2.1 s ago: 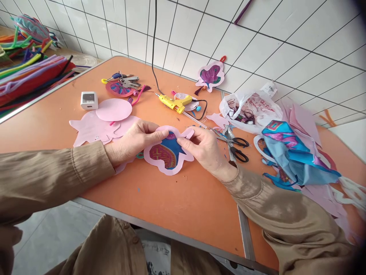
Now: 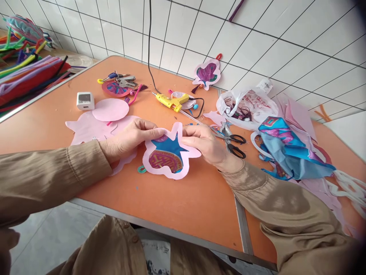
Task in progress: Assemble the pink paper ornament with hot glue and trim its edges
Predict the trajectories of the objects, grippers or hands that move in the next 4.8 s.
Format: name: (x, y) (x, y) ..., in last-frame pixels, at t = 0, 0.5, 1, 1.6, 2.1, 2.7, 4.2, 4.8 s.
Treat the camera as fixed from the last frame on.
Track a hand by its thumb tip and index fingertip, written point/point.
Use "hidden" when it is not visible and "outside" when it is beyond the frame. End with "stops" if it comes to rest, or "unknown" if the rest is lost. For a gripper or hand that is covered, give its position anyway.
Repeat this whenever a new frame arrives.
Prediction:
pink paper ornament with blue fabric and green loop: (169, 155) (168, 168) (168, 165) (167, 148) (173, 147) (175, 150) (173, 156) (173, 156)
left hand: (168, 133)/(154, 146) (174, 153)/(157, 155) (171, 152)/(165, 154) (168, 128)/(160, 137) (171, 132)/(164, 139) (173, 134)/(165, 147) (174, 151)/(171, 147) (171, 144)/(172, 148)
right hand: (180, 139)/(187, 146) (174, 148)/(189, 152) (176, 133)/(177, 145) (180, 132)/(185, 130) (179, 131)/(177, 114) (175, 132)/(174, 128) (177, 136)/(183, 144) (175, 141)/(176, 145)

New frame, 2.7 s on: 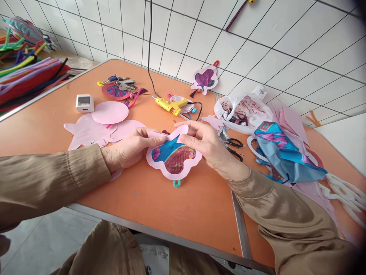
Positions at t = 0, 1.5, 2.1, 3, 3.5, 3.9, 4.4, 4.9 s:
pink paper ornament with blue fabric and green loop: (174, 154) (173, 160) (173, 159) (180, 164) (180, 158) (176, 155) (173, 159) (170, 156)
left hand: (174, 138)/(165, 151) (174, 155)/(170, 150) (170, 148)/(172, 152) (178, 160)/(172, 158) (178, 148)/(169, 154) (176, 144)/(167, 149) (175, 154)/(167, 154) (169, 149)/(167, 148)
right hand: (175, 136)/(174, 132) (176, 139)/(182, 147) (175, 144)/(175, 149) (177, 145)/(178, 153) (192, 117)/(185, 142) (186, 124)/(191, 145) (185, 126)/(188, 140) (175, 135)/(176, 140)

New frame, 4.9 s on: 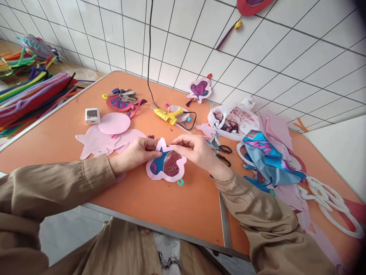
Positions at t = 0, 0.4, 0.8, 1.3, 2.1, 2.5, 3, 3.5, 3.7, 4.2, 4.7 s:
pink paper ornament with blue fabric and green loop: (166, 163) (168, 162) (167, 152) (167, 153) (169, 157) (168, 160) (170, 140) (166, 149) (167, 151) (167, 160) (167, 166)
left hand: (166, 157)/(164, 155) (166, 154)/(163, 157) (161, 153)/(173, 150) (160, 152)/(171, 150) (169, 151)/(169, 145) (169, 150)/(169, 147) (157, 141)/(165, 135) (154, 137)/(167, 146) (161, 135)/(166, 148) (167, 143)/(164, 153) (167, 144)/(160, 155)
right hand: (170, 146)/(172, 149) (172, 146)/(174, 153) (178, 152)/(175, 152) (174, 167)/(173, 154) (183, 145)/(176, 147) (175, 158)/(171, 159) (188, 147)/(181, 152) (181, 148)/(181, 149) (180, 149)/(178, 147) (172, 159)/(169, 146) (222, 148)/(214, 147)

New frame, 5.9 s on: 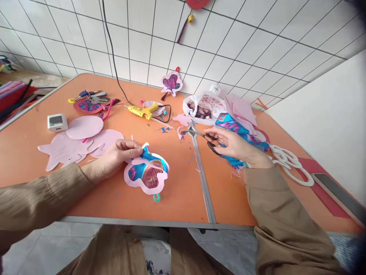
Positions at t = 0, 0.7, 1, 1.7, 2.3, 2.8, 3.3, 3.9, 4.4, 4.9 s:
pink paper ornament with blue fabric and green loop: (146, 171) (128, 200) (135, 192) (143, 187) (100, 213) (145, 174) (144, 159) (143, 161) (144, 161) (142, 176)
black-handled scissors: (202, 136) (175, 159) (178, 152) (172, 147) (167, 170) (166, 136) (167, 148) (167, 146) (167, 145) (157, 144)
left hand: (148, 153)/(141, 159) (142, 177)/(131, 180) (142, 170)/(136, 172) (148, 165)/(143, 170) (128, 189)/(123, 189) (143, 152)/(134, 160) (140, 143)/(138, 154) (138, 143)/(133, 154) (141, 148)/(138, 152) (139, 156)/(138, 158)
right hand: (207, 146)/(201, 134) (169, 164)/(171, 154) (172, 169)/(171, 151) (159, 164)/(163, 147) (168, 172)/(159, 166) (157, 154)/(161, 141) (158, 160)/(168, 152) unknown

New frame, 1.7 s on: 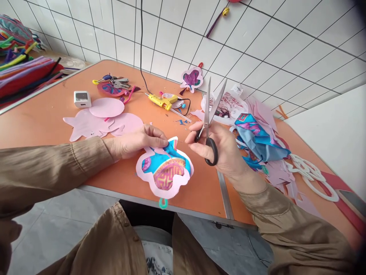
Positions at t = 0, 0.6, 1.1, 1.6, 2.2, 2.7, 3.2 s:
pink paper ornament with blue fabric and green loop: (165, 168) (124, 184) (168, 156) (167, 141) (166, 143) (167, 143) (166, 156)
black-handled scissors: (207, 126) (196, 151) (205, 112) (196, 131) (196, 130) (195, 128) (184, 127)
left hand: (172, 146)/(165, 151) (156, 164)/(145, 166) (168, 132)/(156, 141) (166, 123)/(160, 137) (163, 123)/(156, 135) (165, 130)/(160, 134) (166, 134)/(161, 139)
right hand: (187, 145)/(191, 130) (192, 157)/(187, 147) (192, 130)/(191, 123) (182, 144)/(194, 137) unknown

